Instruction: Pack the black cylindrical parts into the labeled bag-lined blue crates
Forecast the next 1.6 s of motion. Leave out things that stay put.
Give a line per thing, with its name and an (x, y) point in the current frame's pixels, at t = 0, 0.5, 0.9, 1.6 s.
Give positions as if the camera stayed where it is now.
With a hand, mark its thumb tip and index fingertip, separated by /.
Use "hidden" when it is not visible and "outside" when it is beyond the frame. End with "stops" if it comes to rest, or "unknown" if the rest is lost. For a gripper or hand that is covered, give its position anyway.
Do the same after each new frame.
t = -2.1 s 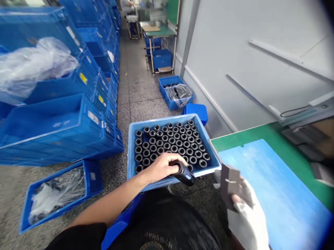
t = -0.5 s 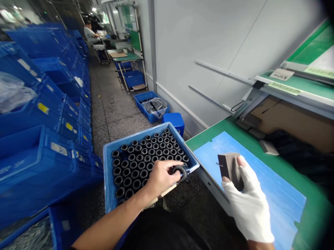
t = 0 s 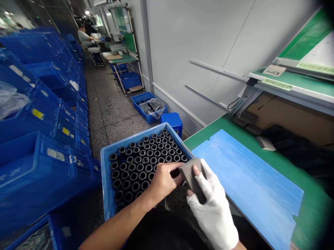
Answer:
black cylindrical part: (176, 172) (178, 170) (179, 169) (174, 162)
gray sanding sponge: (193, 177) (192, 172) (194, 187) (202, 176)
left hand: (181, 175)/(188, 165) (181, 173)/(187, 164) (180, 170)/(186, 162) (173, 162)/(179, 155)
right hand: (196, 186)/(196, 166) (193, 184)/(195, 164) (194, 184)/(195, 165) (198, 179)/(208, 162)

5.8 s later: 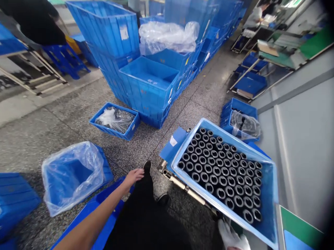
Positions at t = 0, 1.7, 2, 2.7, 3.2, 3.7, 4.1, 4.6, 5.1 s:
clear plastic crate liner bag: (225, 177) (228, 173) (232, 178) (214, 161) (204, 156) (211, 157) (228, 164) (223, 162) (226, 164)
left hand: (146, 169)/(146, 173) (187, 159)/(182, 157) (178, 157)/(176, 160) (173, 176)/(173, 174) (172, 174)/(173, 176) (172, 172)/(172, 178) (174, 170)/(172, 174) stops
right hand: (225, 223)/(218, 226) (272, 235)/(260, 224) unknown

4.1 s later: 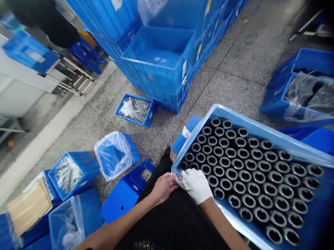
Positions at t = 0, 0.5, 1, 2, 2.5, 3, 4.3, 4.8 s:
clear plastic crate liner bag: (250, 177) (243, 173) (246, 175) (236, 172) (231, 165) (247, 176) (246, 188) (207, 181)
left hand: (177, 173)/(175, 177) (178, 175)/(176, 177) (175, 175)/(176, 179) (176, 164)/(175, 162) (178, 169)/(179, 165) (179, 169)/(173, 167) (179, 179)/(175, 171) (184, 188)/(184, 184)
right hand: (181, 178)/(182, 174) (182, 177)/(182, 175) (180, 178)/(177, 177) (174, 172)/(177, 172) (189, 163)/(190, 168) (193, 164)/(191, 168) (170, 159)/(173, 155) unknown

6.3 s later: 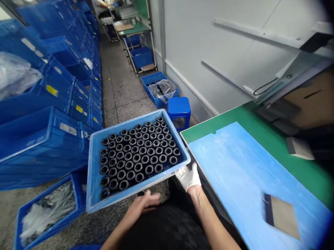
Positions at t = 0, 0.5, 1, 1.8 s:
clear plastic crate liner bag: (136, 158) (144, 159) (144, 153) (146, 153)
left hand: (150, 189)/(156, 194) (185, 164)/(186, 158) (185, 164)/(188, 159) (182, 166)/(183, 161)
right hand: (192, 162)/(183, 161) (190, 160)/(190, 162) (183, 160)/(184, 165) (189, 162)/(186, 163)

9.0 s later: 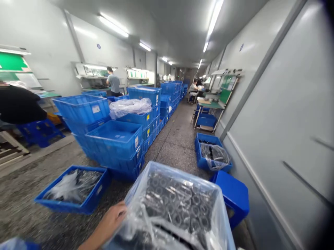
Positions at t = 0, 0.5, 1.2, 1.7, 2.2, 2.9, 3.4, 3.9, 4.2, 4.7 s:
clear plastic crate liner bag: (175, 212) (174, 196) (175, 212) (174, 203) (174, 210) (172, 210) (160, 195) (161, 218) (172, 222) (165, 222)
left hand: (131, 212)/(130, 215) (155, 175)/(153, 162) (161, 163)/(159, 164) (157, 160)/(155, 162) (159, 156)/(157, 158) (144, 168)/(145, 171) (149, 180)/(150, 185) (110, 228)/(124, 206) (125, 224)/(123, 230) (154, 237)/(153, 243)

